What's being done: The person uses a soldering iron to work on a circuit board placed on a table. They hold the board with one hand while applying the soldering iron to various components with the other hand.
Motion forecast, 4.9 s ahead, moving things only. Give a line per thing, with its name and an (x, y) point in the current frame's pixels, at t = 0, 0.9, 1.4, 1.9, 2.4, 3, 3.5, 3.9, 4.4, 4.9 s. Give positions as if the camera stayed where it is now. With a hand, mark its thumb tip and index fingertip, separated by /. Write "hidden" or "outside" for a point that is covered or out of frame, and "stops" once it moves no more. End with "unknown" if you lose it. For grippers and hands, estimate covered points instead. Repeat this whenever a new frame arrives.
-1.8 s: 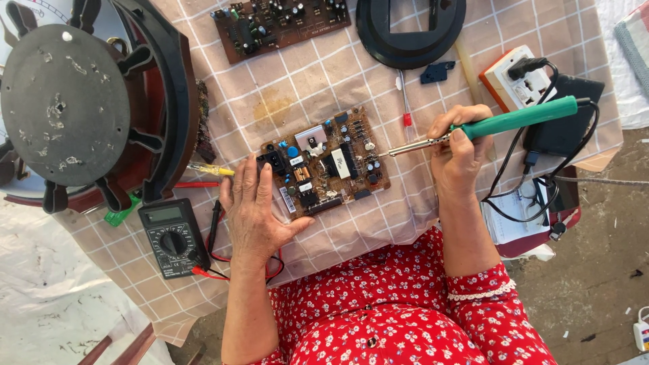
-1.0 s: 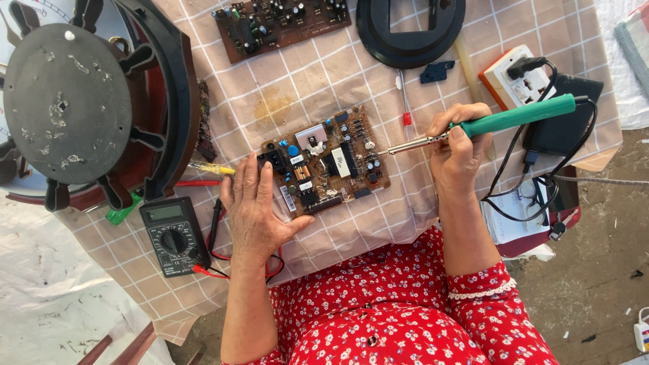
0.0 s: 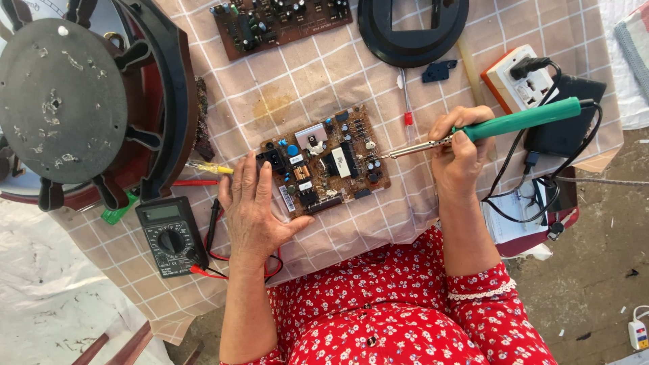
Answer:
green-handled soldering iron: (483, 130) (483, 137) (483, 136) (502, 157) (473, 199) (463, 208) (471, 199) (471, 196) (473, 188) (477, 189)
right hand: (462, 130)/(464, 127) (460, 137)/(463, 133) (460, 136)/(462, 131) (483, 157)/(484, 151) (448, 188)/(457, 191) (434, 207)/(442, 200) (459, 199)/(446, 193) (463, 196)/(447, 190) (470, 185)/(454, 185) (476, 183)/(458, 185)

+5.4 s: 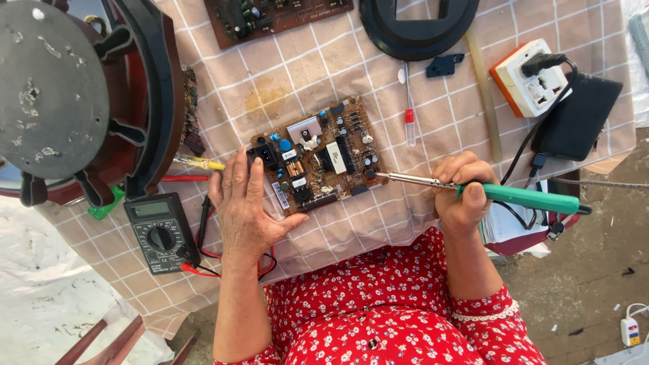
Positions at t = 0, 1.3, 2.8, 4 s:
green-handled soldering iron: (481, 191) (487, 187) (473, 187) (411, 237)
right hand: (478, 185)/(459, 185) (489, 181)/(466, 182) (468, 181)/(451, 184) (396, 242)/(396, 224)

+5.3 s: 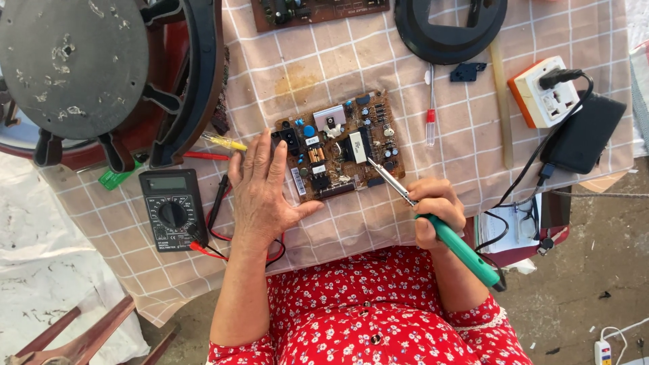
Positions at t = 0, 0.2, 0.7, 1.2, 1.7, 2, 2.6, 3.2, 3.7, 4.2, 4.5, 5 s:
green-handled soldering iron: (431, 221) (429, 221) (439, 215) (432, 233) (395, 239) (386, 237) (391, 236) (393, 229) (406, 220) (454, 204) (450, 202) (447, 205)
right hand: (421, 223)/(418, 212) (419, 223)/(415, 212) (430, 216)/(422, 204) (416, 234)/(415, 222) (374, 238)/(377, 233) (364, 238)/(368, 233) (372, 238)/(373, 233) (378, 235)/(377, 228) (397, 226)/(391, 219) (452, 199)/(436, 200) (446, 199)/(430, 197) (438, 204)/(424, 200)

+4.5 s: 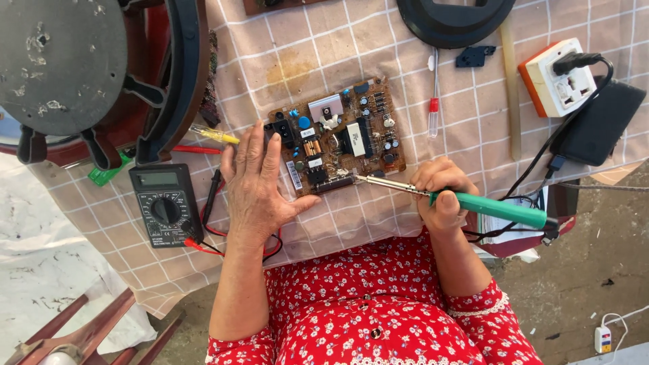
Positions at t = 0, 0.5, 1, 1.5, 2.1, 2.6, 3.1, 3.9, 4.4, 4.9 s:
green-handled soldering iron: (453, 199) (449, 202) (453, 200) (454, 199) (452, 189) (415, 181) (416, 186) (416, 166) (429, 170) (424, 170)
right hand: (449, 196)/(432, 193) (441, 202)/(426, 196) (448, 197)/(431, 196) (446, 194)/(431, 194) (437, 188)/(432, 180) (401, 181)/(400, 174) (399, 188)/(396, 177) (414, 173)/(413, 160) (428, 172)/(426, 164) (420, 172)/(418, 166)

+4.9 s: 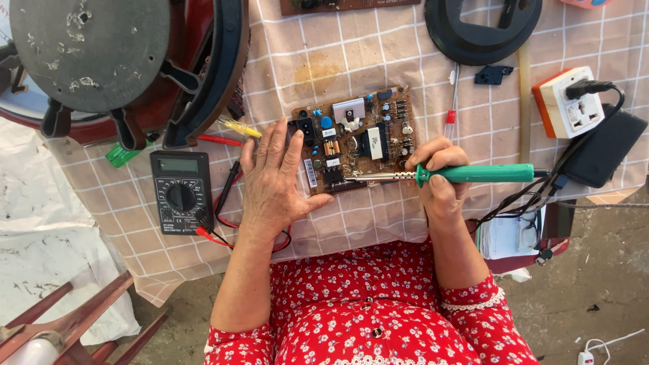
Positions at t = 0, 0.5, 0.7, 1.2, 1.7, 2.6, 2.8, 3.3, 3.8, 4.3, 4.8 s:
green-handled soldering iron: (440, 175) (441, 176) (441, 176) (443, 174) (430, 178) (416, 186) (412, 187) (433, 175) (432, 175) (432, 174) (465, 166)
right hand: (437, 177)/(434, 172) (437, 177)/(434, 173) (437, 178)/(435, 173) (443, 176)/(440, 171) (423, 184)/(423, 176) (409, 194)/(405, 185) (405, 194)/(402, 186) (427, 182)/(427, 176) (426, 181)/(424, 175) (426, 178)/(425, 172) (466, 164)/(459, 160)

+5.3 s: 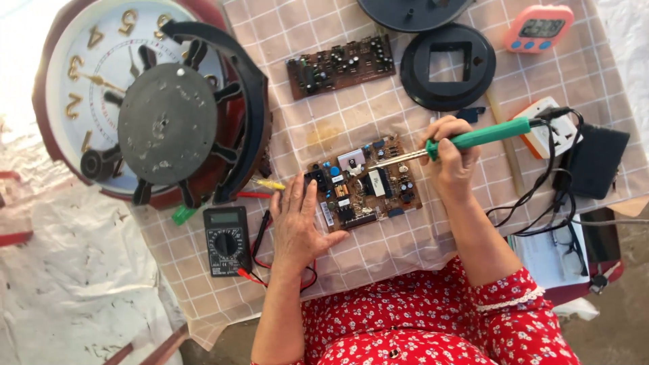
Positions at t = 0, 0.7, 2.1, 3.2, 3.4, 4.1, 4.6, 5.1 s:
green-handled soldering iron: (448, 145) (445, 147) (435, 147) (448, 135) (443, 135) (444, 129) stops
left hand: (349, 236)/(315, 182) (346, 238)/(314, 184) (321, 248)/(319, 227) (312, 187)/(307, 158) (314, 186)/(309, 157) stops
right hand: (446, 138)/(441, 141) (445, 146)/(431, 143) (430, 146)/(431, 140) (448, 129)/(446, 131) (442, 130)/(441, 130) (437, 126)/(438, 125) (439, 136)/(438, 126) (442, 130)/(441, 126)

